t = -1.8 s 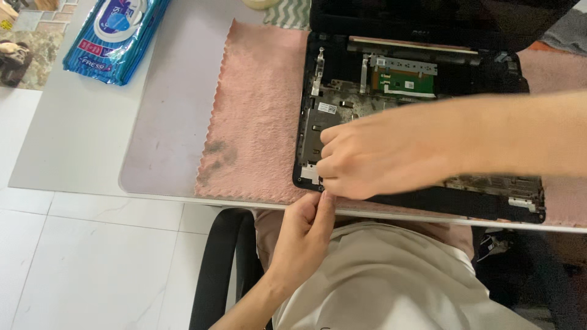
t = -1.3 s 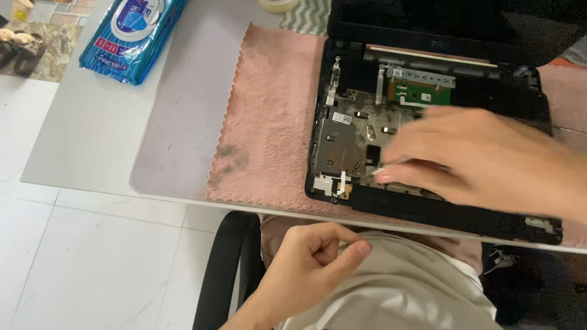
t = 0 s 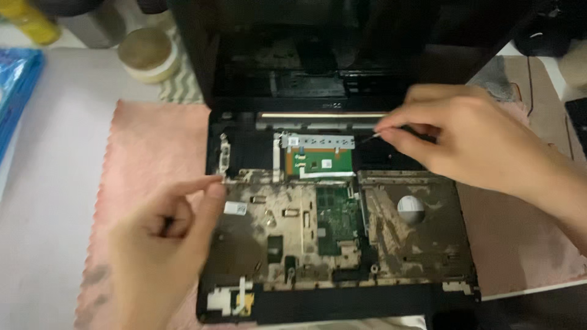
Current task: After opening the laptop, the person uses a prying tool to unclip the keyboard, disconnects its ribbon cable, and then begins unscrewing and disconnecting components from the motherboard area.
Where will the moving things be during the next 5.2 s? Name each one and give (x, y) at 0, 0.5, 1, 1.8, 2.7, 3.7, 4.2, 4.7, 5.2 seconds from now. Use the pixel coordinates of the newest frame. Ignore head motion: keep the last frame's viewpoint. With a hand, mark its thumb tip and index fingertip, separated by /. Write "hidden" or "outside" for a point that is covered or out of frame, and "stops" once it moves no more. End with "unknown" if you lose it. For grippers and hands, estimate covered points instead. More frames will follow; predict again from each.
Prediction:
small thin metal screwdriver: (376, 136) (362, 136) hidden hidden hidden hidden hidden (370, 135) (341, 146)
left hand: (214, 192)/(220, 193) (275, 180)/(280, 176) (317, 164)/(312, 127) (317, 166)/(309, 130) (292, 142)/(293, 134) (282, 148)/(300, 134) (328, 160)/(322, 142) (353, 152)/(353, 137) (336, 159)/(342, 154)
right hand: (388, 138)/(378, 130) (370, 133)/(367, 133) (368, 131)/(386, 144) (381, 142)/(397, 156) (365, 141)/(388, 139) (367, 143)/(401, 138) (363, 139)/(390, 129) (382, 141)/(385, 133) (358, 147)/(362, 142)

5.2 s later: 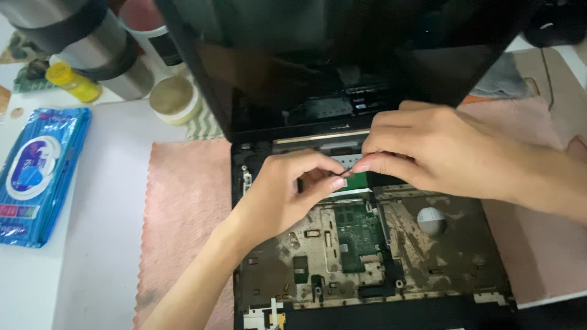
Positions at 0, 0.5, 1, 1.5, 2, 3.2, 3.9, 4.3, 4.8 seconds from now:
small thin metal screwdriver: (348, 171) (297, 151) hidden hidden hidden hidden (305, 158) (336, 143) (310, 301)
left hand: (343, 184)/(350, 178) (267, 165)/(269, 152) (284, 175)/(283, 164) (287, 176)/(286, 164) (287, 175)/(285, 164) (293, 175)/(289, 162) (298, 172)/(294, 157) (283, 170)/(288, 167) (245, 162)/(246, 172)
right hand: (363, 170)/(367, 163) (321, 153)/(315, 148) (307, 145)/(312, 147) (300, 153)/(322, 143) (329, 146)/(321, 160) (335, 144)/(303, 154) (310, 153)/(298, 154) (315, 155)/(308, 147) (297, 307)/(292, 305)

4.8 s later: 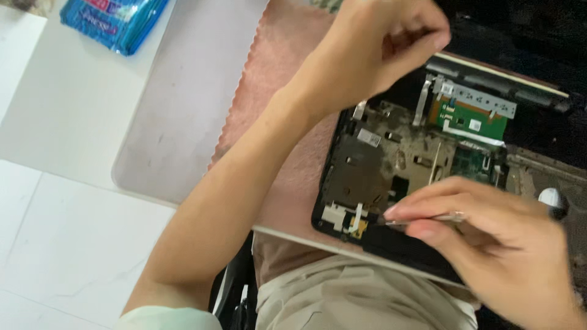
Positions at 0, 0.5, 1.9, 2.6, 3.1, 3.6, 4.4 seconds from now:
small thin metal screwdriver: (429, 219) (410, 228) hidden hidden hidden hidden (379, 239)
left hand: (447, 34)/(431, 51) (277, 118)/(255, 155) (349, 219)/(321, 272) (344, 218)/(318, 261) (345, 252)/(365, 239) (332, 249)/(328, 240) (369, 242)/(367, 223)
right hand: (410, 219)/(401, 216) (388, 228)/(388, 220) (408, 245)/(400, 261) (379, 237)/(406, 245) (400, 222)/(406, 253) (395, 236)/(363, 248) (401, 242)/(381, 233)

